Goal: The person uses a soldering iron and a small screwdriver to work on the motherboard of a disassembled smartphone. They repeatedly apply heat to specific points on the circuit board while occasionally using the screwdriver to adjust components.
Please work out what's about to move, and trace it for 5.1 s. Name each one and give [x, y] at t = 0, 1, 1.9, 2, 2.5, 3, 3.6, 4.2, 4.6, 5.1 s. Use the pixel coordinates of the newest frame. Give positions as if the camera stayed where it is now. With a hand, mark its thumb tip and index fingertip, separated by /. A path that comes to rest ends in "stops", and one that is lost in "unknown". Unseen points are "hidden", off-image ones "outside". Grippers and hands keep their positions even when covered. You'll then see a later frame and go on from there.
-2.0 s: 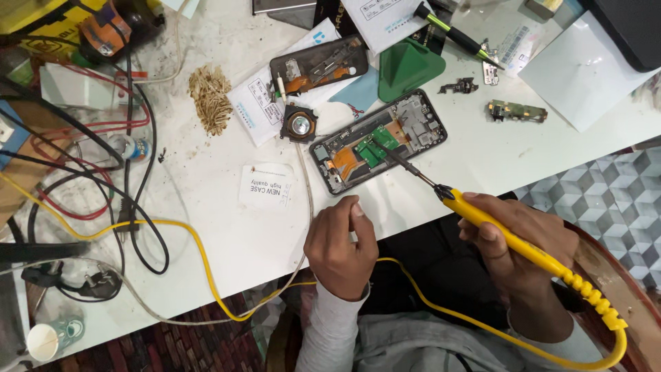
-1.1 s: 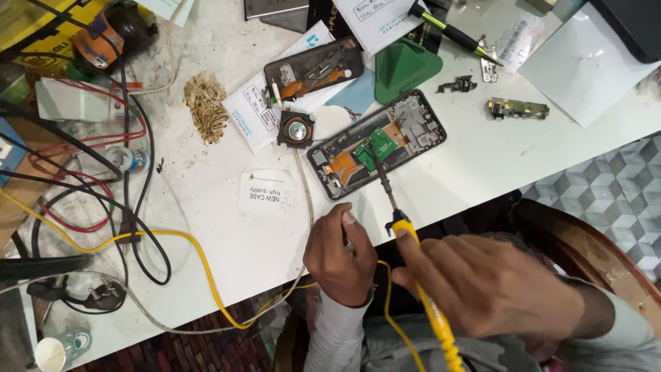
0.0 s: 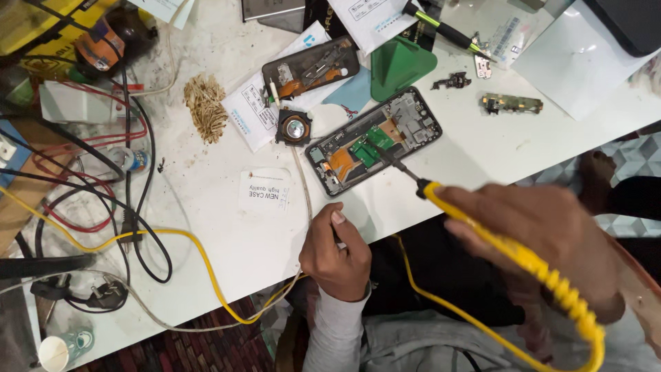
yellow soldering iron: [478, 225] [479, 249] [477, 235] [480, 235] [479, 234] [477, 233] [474, 222] [470, 216] [472, 220] [497, 235]
left hand: [332, 211]/[335, 203] [339, 210]/[340, 203] [338, 210]/[339, 202] [339, 210]/[340, 203] [340, 211]/[341, 202] [339, 211]/[340, 202] [337, 210]/[339, 204] [340, 211]/[341, 206] [338, 220]/[342, 211] [564, 154]/[592, 117]
right hand: [446, 229]/[443, 199] [466, 244]/[462, 212] [462, 226]/[460, 200] [464, 223]/[461, 198] [467, 223]/[465, 199] [461, 220]/[458, 194] [443, 212]/[451, 188] [442, 207]/[450, 185] [444, 213]/[448, 189] [464, 220]/[470, 213]

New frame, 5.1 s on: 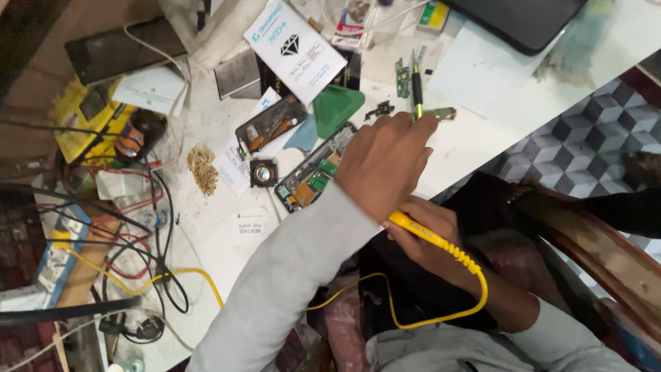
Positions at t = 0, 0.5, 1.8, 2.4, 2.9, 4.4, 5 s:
yellow soldering iron: [416, 228] [417, 227] [422, 180] stops
green and black screwdriver: [417, 91] hidden [245, 198] [274, 215] [273, 216] [292, 230] [271, 220]
square green circuit board: [322, 176] [322, 176] [322, 176] [322, 176] [322, 176] [314, 179] [306, 173]
left hand: [424, 151]/[431, 118] [423, 132]/[420, 116] [249, 199]/[200, 192] [272, 211]/[261, 198] [271, 209]/[264, 196] [291, 222]/[287, 207] [269, 206]/[265, 194]
right hand: [386, 221]/[389, 213] [390, 223]/[390, 208] [402, 173]/[404, 161] [403, 175]/[410, 161] stops

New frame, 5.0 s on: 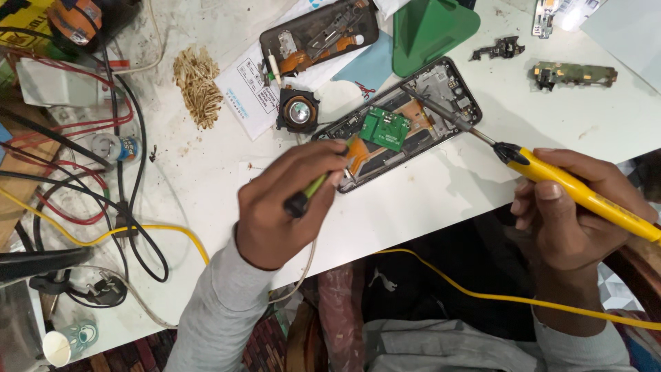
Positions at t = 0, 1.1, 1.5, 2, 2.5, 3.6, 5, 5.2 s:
yellow soldering iron: [567, 184] [571, 189] [570, 189] [567, 179] [570, 206] [589, 225] [552, 238] [548, 237]
green and black screwdriver: [318, 182] [365, 165] [336, 189] [313, 193] [298, 186] [314, 184] [325, 185] [324, 184]
square green circuit board: [384, 128] [394, 131] [371, 141] [370, 147] [366, 140] stops
left hand: [336, 174]/[339, 157] [385, 162]/[391, 140] [354, 188]/[358, 170] [328, 192]/[333, 174] [322, 181]/[321, 169] [335, 182]/[330, 169] [346, 181]/[339, 166] [345, 182]/[336, 164]
right hand: [548, 166]/[553, 149] [544, 169]/[538, 155] [548, 172]/[544, 154] [553, 168]/[553, 154] [553, 198]/[547, 182] [587, 218]/[577, 191] [514, 246]/[509, 192] [505, 241]/[503, 187]

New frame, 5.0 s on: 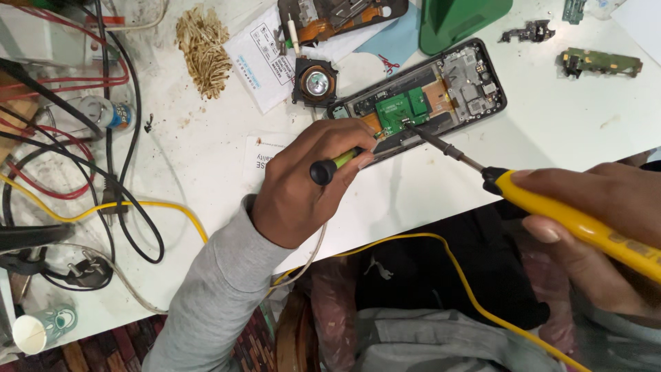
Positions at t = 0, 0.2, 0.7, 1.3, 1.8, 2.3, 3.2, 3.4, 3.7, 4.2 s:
yellow soldering iron: [570, 219] [569, 218] [563, 226] [588, 245] [563, 236] [559, 231] [559, 215] [559, 243] [575, 235] [566, 234]
right hand: [531, 227]/[527, 174] [525, 221]/[523, 168] [513, 224]/[517, 168] [546, 247]/[549, 190] [538, 237]/[523, 182] [517, 235]/[509, 178] [516, 224]/[499, 163] [511, 242]/[503, 186] [531, 238]/[530, 179] [517, 234]/[515, 175]

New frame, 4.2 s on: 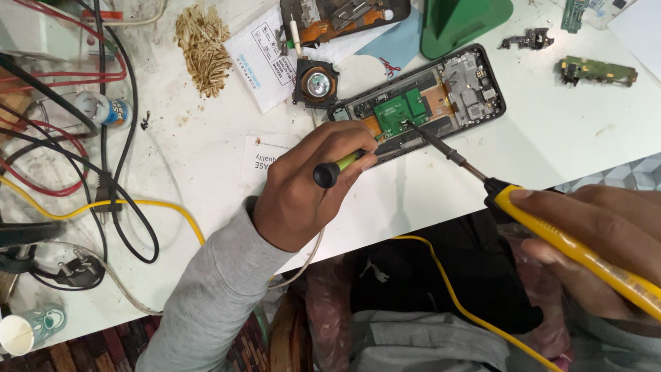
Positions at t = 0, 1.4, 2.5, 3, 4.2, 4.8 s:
yellow soldering iron: [564, 242] [562, 217] [542, 261] [567, 251] [567, 219] [560, 236]
right hand: [516, 240]/[516, 182] [521, 223]/[516, 165] [503, 267]/[496, 212] [550, 244]/[545, 204] [527, 228]/[522, 169] [512, 243]/[515, 181]

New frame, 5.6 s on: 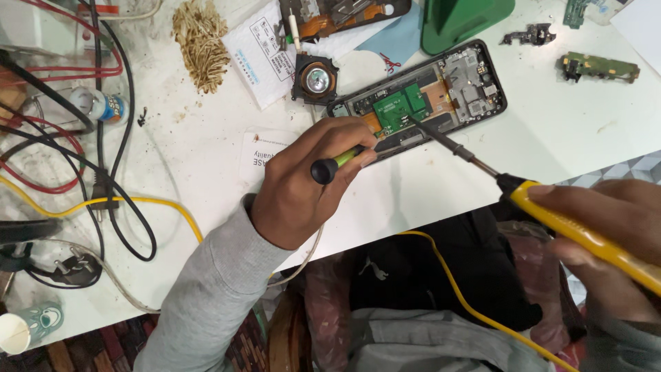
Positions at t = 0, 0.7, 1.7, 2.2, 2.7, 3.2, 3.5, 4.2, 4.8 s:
yellow soldering iron: [579, 230] [556, 256] [572, 236] [573, 238] [570, 251] [558, 286] [573, 258] [545, 272] [509, 291]
right hand: [541, 232]/[544, 181] [509, 258]/[505, 197] [533, 247]/[536, 216] [540, 251]/[541, 223] [530, 236]/[537, 203] [518, 269]/[530, 223] [541, 272]/[526, 232] [500, 265]/[501, 213] [478, 280]/[482, 242]

